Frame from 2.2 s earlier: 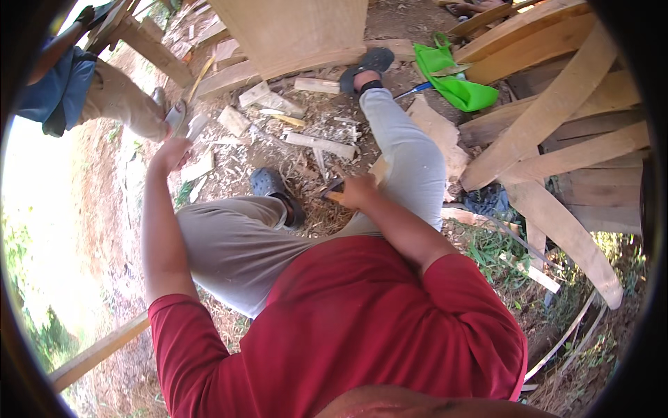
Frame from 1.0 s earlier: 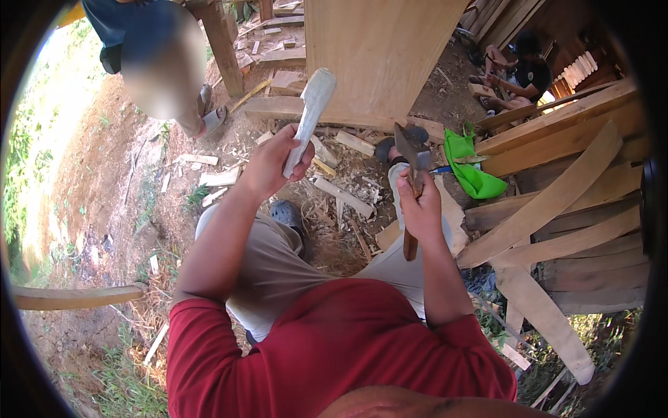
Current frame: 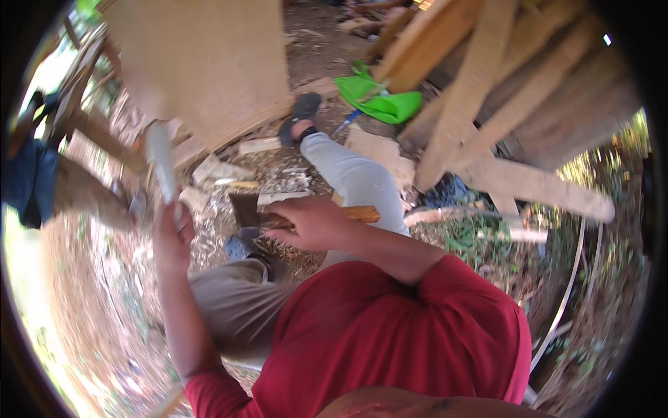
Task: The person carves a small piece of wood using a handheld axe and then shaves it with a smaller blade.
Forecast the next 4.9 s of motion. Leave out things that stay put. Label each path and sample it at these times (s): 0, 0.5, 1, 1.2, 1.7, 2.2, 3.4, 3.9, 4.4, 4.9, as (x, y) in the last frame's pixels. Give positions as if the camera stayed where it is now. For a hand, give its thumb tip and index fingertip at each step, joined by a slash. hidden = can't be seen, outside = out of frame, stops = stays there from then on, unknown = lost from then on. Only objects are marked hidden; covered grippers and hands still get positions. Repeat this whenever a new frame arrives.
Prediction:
small pale carved wood piece: (163, 172) (143, 168) (161, 165) (166, 166) (181, 167) hidden (219, 198) (223, 198) (226, 200) (222, 194)
hand axe with wooden handle: (273, 217) (287, 228) (284, 226) (284, 230) (288, 192) (318, 224) (282, 236) (271, 236) (270, 234) (268, 231)
left hand: (170, 200)/(179, 189) (151, 187)/(159, 182) (162, 184)/(172, 176) (167, 183)/(177, 177) (183, 188)/(191, 177) (213, 190)/(209, 182) (243, 232)/(244, 219) (243, 241)/(235, 217) (243, 244)/(227, 217) (246, 241)/(228, 217)
right hand: (272, 237)/(270, 211) (303, 245)/(289, 235) (298, 243)/(298, 240) (295, 241)/(300, 235) (289, 208)/(292, 193) (301, 220)/(304, 221) (286, 243)/(240, 223) (281, 241)/(233, 239) (279, 233)/(230, 224) (277, 235)/(228, 227)

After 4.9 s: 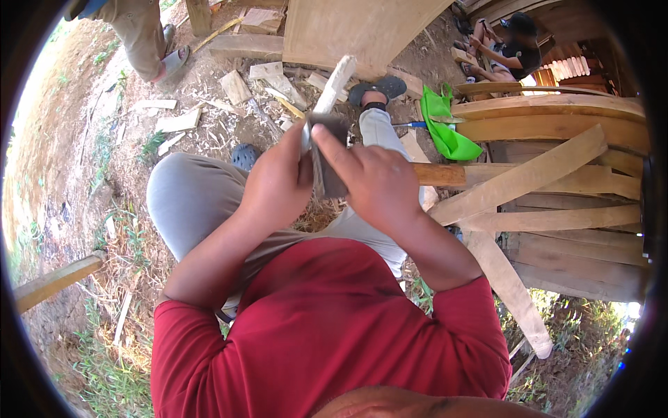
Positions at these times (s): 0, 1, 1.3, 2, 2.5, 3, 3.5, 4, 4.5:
small pale carved wood piece: (327, 102) (331, 100) (332, 99) (332, 102) (332, 105) (331, 122) (326, 134) (313, 142) (293, 136)
hand axe with wooden handle: (348, 167) (340, 169) (337, 175) (344, 174) (380, 167) (372, 173) (381, 166) (362, 176) (330, 215)
left hand: (313, 161)/(314, 127) (322, 168)/(321, 129) (322, 167)/(322, 127) (308, 160)/(319, 124) (310, 148)/(321, 132) (305, 138)/(325, 148) (303, 140)/(327, 141) (301, 134)/(320, 133) (288, 121)/(300, 129)
right hand: (346, 177)/(317, 135) (340, 179)/(311, 139) (343, 173)/(314, 134) (345, 181)/(310, 149) (369, 171)/(370, 121) (359, 184)/(362, 132) (357, 176)/(368, 130) (339, 184)/(345, 139) (320, 230)/(303, 191)

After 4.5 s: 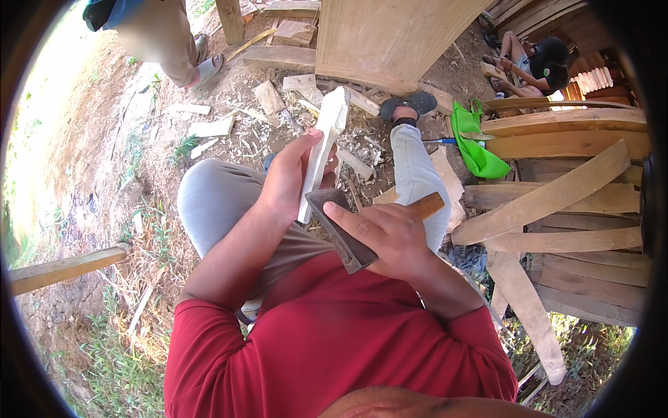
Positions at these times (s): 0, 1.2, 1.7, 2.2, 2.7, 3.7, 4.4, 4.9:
small pale carved wood piece: (323, 149) (318, 154) (320, 166) (337, 164) (332, 148) (344, 157) (350, 161) (342, 158)
hand axe with wooden handle: (355, 228) (347, 227) (376, 203) (426, 176) (378, 181) (397, 187) (472, 132) (387, 195)
left hand: (318, 134)/(329, 143) (309, 131)/(320, 118) (320, 136)/(340, 137) (337, 149)/(348, 139) (336, 155)/(345, 151) (347, 157)/(357, 162) (351, 171)/(356, 165) (344, 170)/(355, 159)
right hand: (344, 241)/(330, 203) (328, 251)/(320, 208) (350, 219)/(362, 166) (402, 176)/(414, 139) (378, 192)/(357, 153) (400, 197)/(382, 160) (459, 134)/(468, 91) (391, 208)/(363, 173)

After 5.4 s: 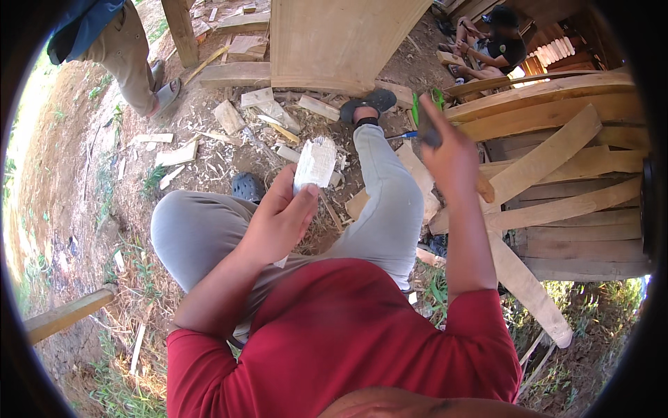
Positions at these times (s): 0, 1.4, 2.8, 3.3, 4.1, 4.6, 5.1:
small pale carved wood piece: (312, 176) (316, 172) (309, 175) (306, 179) (308, 172) (311, 149) (320, 155)
hand axe with wooden handle: (435, 134) (358, 203) (349, 192) (340, 186) (348, 177) (332, 199) (344, 200)
left hand: (312, 184)/(318, 170) (316, 185)/(323, 186) (316, 194)/(321, 180) (309, 187)/(316, 172) (312, 191)/(317, 172) (310, 188)/(316, 170) (313, 186)/(320, 172)
right hand: (426, 142)/(424, 100) (357, 216)/(334, 180) (353, 207)/(322, 165) (342, 203)/(316, 152) (345, 198)/(319, 147) (335, 213)/(303, 171) (346, 216)/(321, 171)

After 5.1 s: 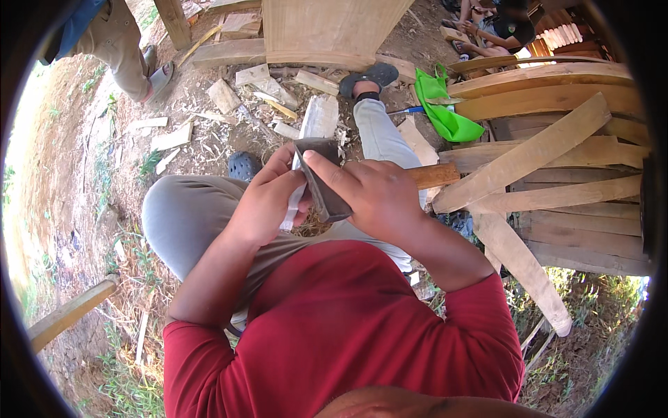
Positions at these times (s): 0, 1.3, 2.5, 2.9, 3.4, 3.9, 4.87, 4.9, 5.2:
hand axe with wooden handle: (340, 180) (345, 174) (365, 156) (352, 161) (360, 146) (363, 136) (355, 134) (358, 141) (359, 139)
right hand: (343, 196)/(313, 148) (353, 188)/(319, 146) (365, 175)/(343, 116) (353, 178)/(329, 121) (355, 164)/(340, 103) (360, 161)/(338, 102) (360, 160)/(331, 107) (364, 156)/(337, 101) (360, 152)/(334, 98)

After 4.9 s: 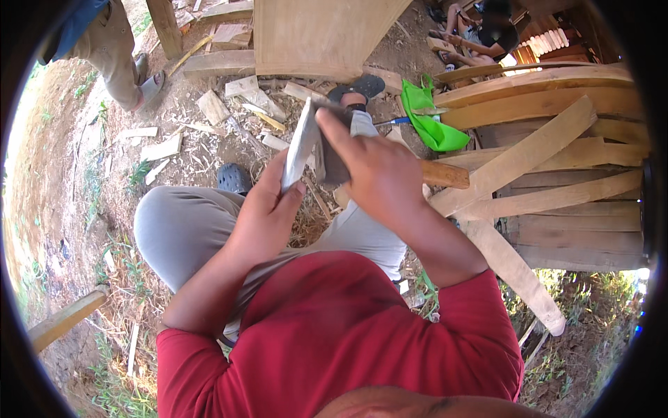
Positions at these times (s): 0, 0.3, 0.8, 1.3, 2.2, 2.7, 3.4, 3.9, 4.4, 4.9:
small pale carved wood piece: (299, 149) (295, 149) (290, 143) (291, 143) (274, 128) (270, 119) (266, 120) (264, 120) (269, 120) (271, 121)
hand axe with wooden handle: (347, 153) (347, 151) (340, 179) (336, 163) (313, 170) (298, 180) (301, 182) (295, 184) stops
left hand: (299, 186)/(298, 155) (296, 187)/(295, 156) (284, 166)/(296, 163) (291, 180)/(291, 169) (276, 158)/(288, 150) (258, 152)/(276, 144) (259, 159)/(277, 148) (252, 157)/(273, 145) (256, 159)/(274, 149) (264, 159)/(282, 147)
right hand: (352, 167)/(326, 113) (348, 163)/(324, 111) (331, 191)/(316, 144) (338, 186)/(307, 136) (309, 186)/(290, 135) (285, 196)/(276, 147) (294, 197)/(275, 156) (298, 199)/(269, 151) (297, 197)/(263, 156) (298, 199)/(265, 155)

